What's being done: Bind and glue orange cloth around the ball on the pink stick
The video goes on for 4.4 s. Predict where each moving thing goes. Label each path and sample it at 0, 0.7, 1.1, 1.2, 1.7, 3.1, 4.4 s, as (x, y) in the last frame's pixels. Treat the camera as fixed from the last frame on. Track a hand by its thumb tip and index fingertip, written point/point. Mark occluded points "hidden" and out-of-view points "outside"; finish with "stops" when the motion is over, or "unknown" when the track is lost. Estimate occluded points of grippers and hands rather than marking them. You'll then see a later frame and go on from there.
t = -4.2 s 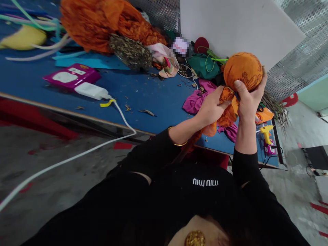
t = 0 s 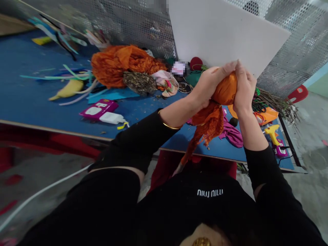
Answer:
orange cloth-wrapped ball on pink stick: (225, 89) (225, 90) (225, 87) (225, 90) (226, 91) (217, 86) (213, 85)
left hand: (232, 56)/(232, 68) (228, 93)/(230, 76) (227, 102)/(228, 75) (225, 97)/(230, 79) (225, 90)/(229, 87) unknown
right hand: (242, 58)/(231, 78) (244, 61)/(235, 82) (243, 60)/(239, 82) (244, 60)/(236, 82) (239, 69)/(236, 81) (207, 104)/(213, 108) (208, 108)/(210, 108)

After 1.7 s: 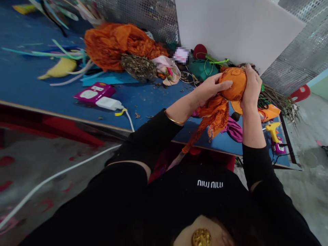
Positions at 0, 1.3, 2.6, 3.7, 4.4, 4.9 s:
orange cloth-wrapped ball on pink stick: (233, 83) (224, 78) (220, 76) (218, 76) (216, 59) (224, 70)
right hand: (250, 61)/(244, 74) (213, 96)/(217, 101) (214, 100)/(214, 101) (208, 101)/(207, 102) (193, 136)/(196, 139) (214, 91)/(216, 96)

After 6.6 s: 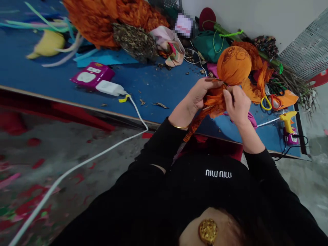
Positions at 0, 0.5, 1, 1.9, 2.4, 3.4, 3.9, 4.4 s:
orange cloth-wrapped ball on pink stick: (234, 66) (266, 74) (269, 77) hidden hidden (248, 80) (249, 97) (259, 76)
left hand: (223, 83)/(222, 82) (245, 83)/(245, 83) (264, 76)/(253, 74) unknown
right hand: (228, 91)/(227, 96) (265, 81)/(277, 58) (273, 75)/(275, 72) (262, 84)/(251, 77) (274, 81)/(260, 89) (261, 83)/(251, 96) (273, 80)/(264, 88) unknown

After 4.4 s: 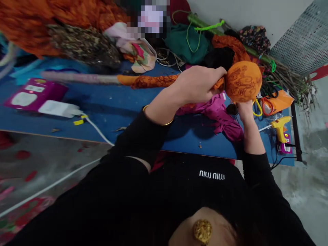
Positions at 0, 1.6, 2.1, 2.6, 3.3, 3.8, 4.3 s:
orange cloth-wrapped ball on pink stick: (243, 81) (235, 91) (239, 106) (243, 79) (243, 83) (241, 83) (245, 79)
small ball of olive-brown twine: (232, 109) (232, 109) (232, 109) (232, 109) (232, 109) (232, 109) (237, 104)
left hand: (216, 87)/(221, 80) (217, 95)/(220, 85) (220, 104)/(227, 99) (216, 85)/(220, 77) (220, 92)/(225, 83) (219, 91)/(223, 82) (221, 88)/(225, 81)

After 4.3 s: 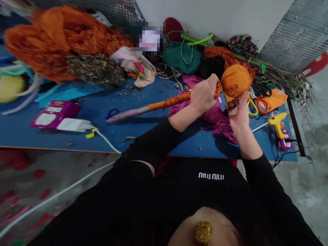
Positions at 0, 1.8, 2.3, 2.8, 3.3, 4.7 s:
orange cloth-wrapped ball on pink stick: (236, 81) (233, 86) (234, 86) (230, 87) (231, 78) (229, 116)
small ball of olive-brown twine: (232, 105) (229, 106) (230, 106) (229, 107) (222, 102) (238, 97)
left hand: (215, 92)/(218, 85) (213, 102)/(215, 98) (219, 95)/(212, 100) (209, 100)/(209, 97) (211, 93)/(211, 86) (207, 109)/(214, 108)
right hand: (247, 89)/(237, 97) (239, 90)/(232, 93) (239, 89)/(232, 94) (237, 90)/(229, 95) (215, 100)/(216, 104) (224, 105)/(233, 109)

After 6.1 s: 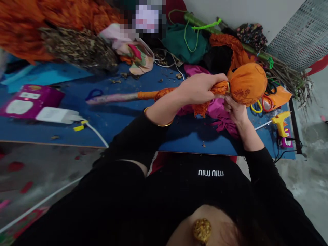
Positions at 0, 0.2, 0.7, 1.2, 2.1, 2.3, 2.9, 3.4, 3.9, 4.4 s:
orange cloth-wrapped ball on pink stick: (248, 83) (242, 71) (240, 83) (241, 87) (239, 118) (241, 123) (251, 104) (240, 72) (242, 83) (240, 87)
small ball of olive-brown twine: (229, 103) (237, 99) (233, 102) (238, 99) (247, 94) (246, 97) (246, 97) (246, 97) (240, 98) (235, 100)
left hand: (218, 93)/(225, 84) (217, 87)/(221, 77) (213, 93)/(219, 86) (214, 94)/(217, 88) (216, 106)/(222, 107) (217, 107)/(222, 110) (218, 98)/(231, 93) (211, 82)/(219, 73) (213, 92)/(217, 87) (218, 98)/(220, 90)
right hand: (226, 96)/(225, 103) (228, 95)/(227, 101) (240, 95)/(228, 105) (227, 103)/(224, 115) (243, 99)/(234, 99) (242, 99)/(235, 102) unknown

